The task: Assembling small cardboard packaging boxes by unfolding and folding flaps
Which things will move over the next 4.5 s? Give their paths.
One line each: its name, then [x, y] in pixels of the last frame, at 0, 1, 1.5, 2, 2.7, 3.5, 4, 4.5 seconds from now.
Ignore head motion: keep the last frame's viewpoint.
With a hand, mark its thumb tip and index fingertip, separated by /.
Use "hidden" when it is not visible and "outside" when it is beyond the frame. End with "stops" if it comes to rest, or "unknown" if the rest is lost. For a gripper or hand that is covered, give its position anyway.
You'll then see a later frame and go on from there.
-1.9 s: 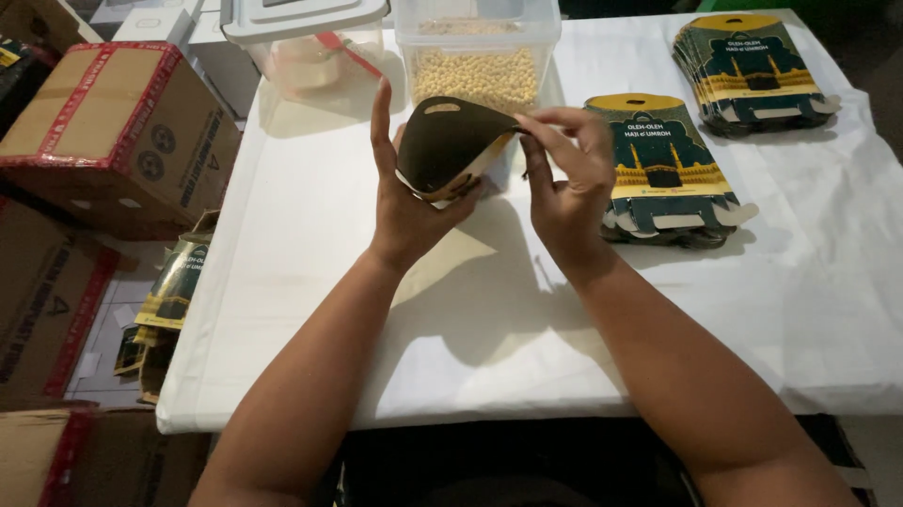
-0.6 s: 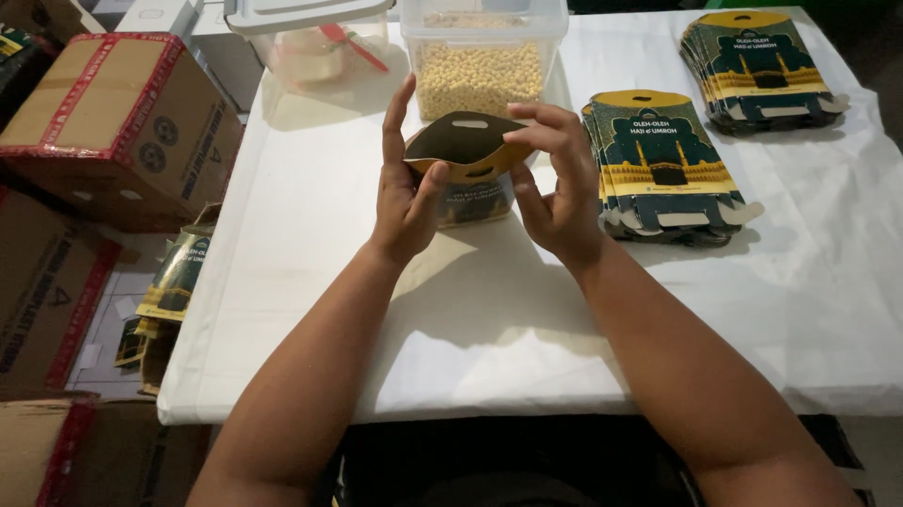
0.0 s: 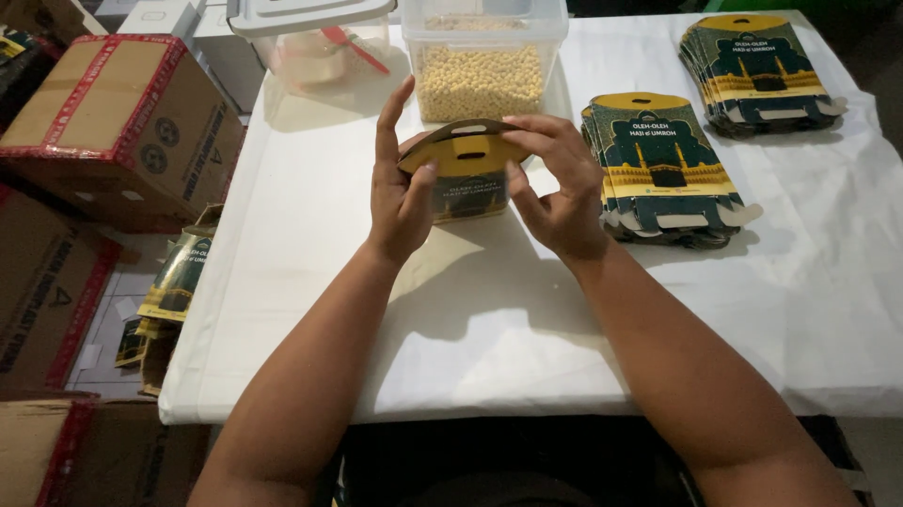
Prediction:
green and gold cardboard gift box: [466, 172] [461, 167] [464, 176] [469, 176] [466, 177] [205, 157] [174, 287] [174, 287]
left hand: [429, 169]/[407, 87] [417, 157]/[411, 127] [443, 151]/[422, 149] [454, 159]/[433, 168] [431, 141]/[431, 168] [195, 191]/[141, 178] [170, 194]/[140, 179] [461, 162]/[455, 147]
right hand: [513, 161]/[504, 137] [485, 174]/[490, 151] [493, 173]/[509, 156] [477, 178]/[496, 156] [509, 152]/[517, 151] [457, 230]/[452, 209] [457, 240]/[451, 207] [457, 229]/[460, 195]

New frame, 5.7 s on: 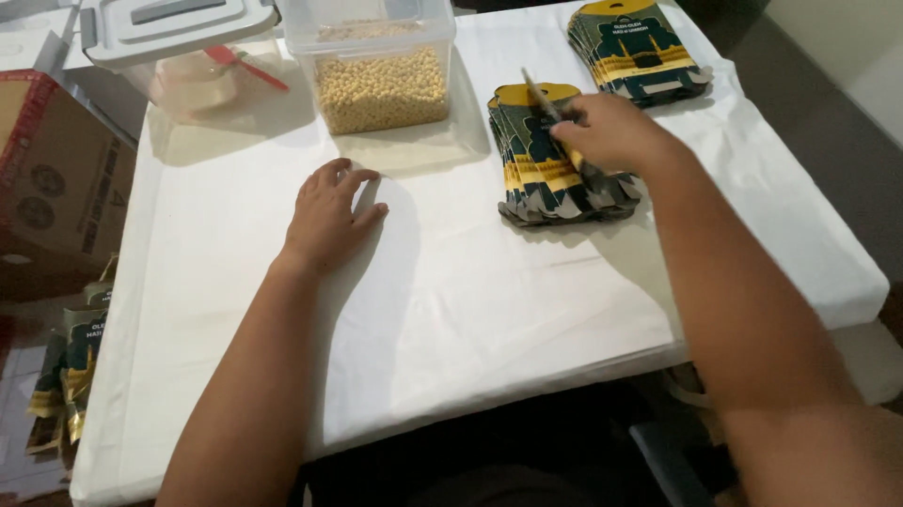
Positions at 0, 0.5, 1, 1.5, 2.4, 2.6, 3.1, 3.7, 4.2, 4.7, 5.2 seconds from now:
green and gold cardboard gift box: [567, 138] [516, 58] [361, 122] [387, 145] [386, 169] [383, 168] [382, 164] [385, 164] [384, 166] [378, 164] [407, 150]
left hand: [380, 207]/[374, 177] [362, 173]/[367, 164] [340, 151]/[330, 138] [426, 227]/[351, 118] [362, 190]/[358, 159] [338, 173]/[347, 156] [395, 222]/[388, 158] [393, 212]/[362, 164] [393, 204]/[372, 188] [344, 183]/[287, 113] [392, 193]/[351, 148]
right hand: [555, 130]/[558, 133] [526, 80]/[523, 39] [443, 138]/[431, 105] [405, 186]/[373, 137] [416, 168]/[395, 145] [434, 166]/[446, 115] [406, 217]/[422, 168] [400, 197]/[399, 182] [396, 203]/[407, 184] [384, 204]/[427, 169] [432, 159]/[430, 136]

